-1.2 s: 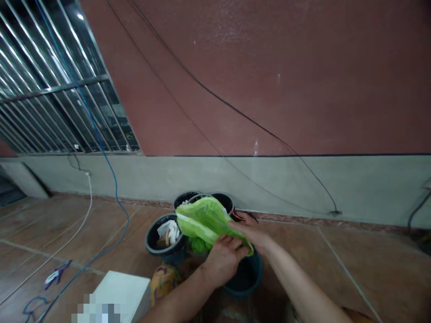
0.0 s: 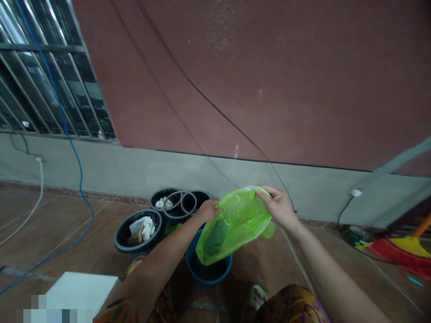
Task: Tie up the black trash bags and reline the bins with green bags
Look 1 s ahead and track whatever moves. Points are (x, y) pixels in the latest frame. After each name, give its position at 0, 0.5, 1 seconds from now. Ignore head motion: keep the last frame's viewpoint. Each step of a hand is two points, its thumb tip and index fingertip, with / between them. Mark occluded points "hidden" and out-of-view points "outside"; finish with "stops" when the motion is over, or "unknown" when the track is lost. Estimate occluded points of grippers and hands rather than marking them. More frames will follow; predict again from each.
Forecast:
green plastic bag: (236, 224) (239, 200) (214, 243)
left hand: (221, 212)/(221, 207) (190, 167)/(196, 161) (176, 249)/(185, 242)
right hand: (256, 192)/(252, 191) (289, 189)/(282, 180) (263, 260)/(254, 254)

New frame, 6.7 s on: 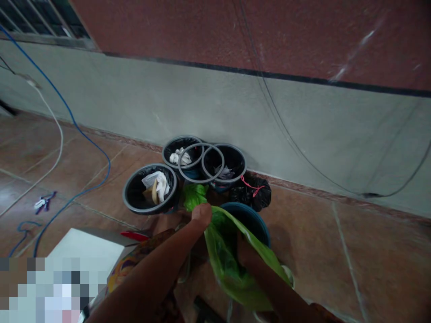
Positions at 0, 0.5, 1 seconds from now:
green plastic bag: (237, 260) (234, 248) (235, 249)

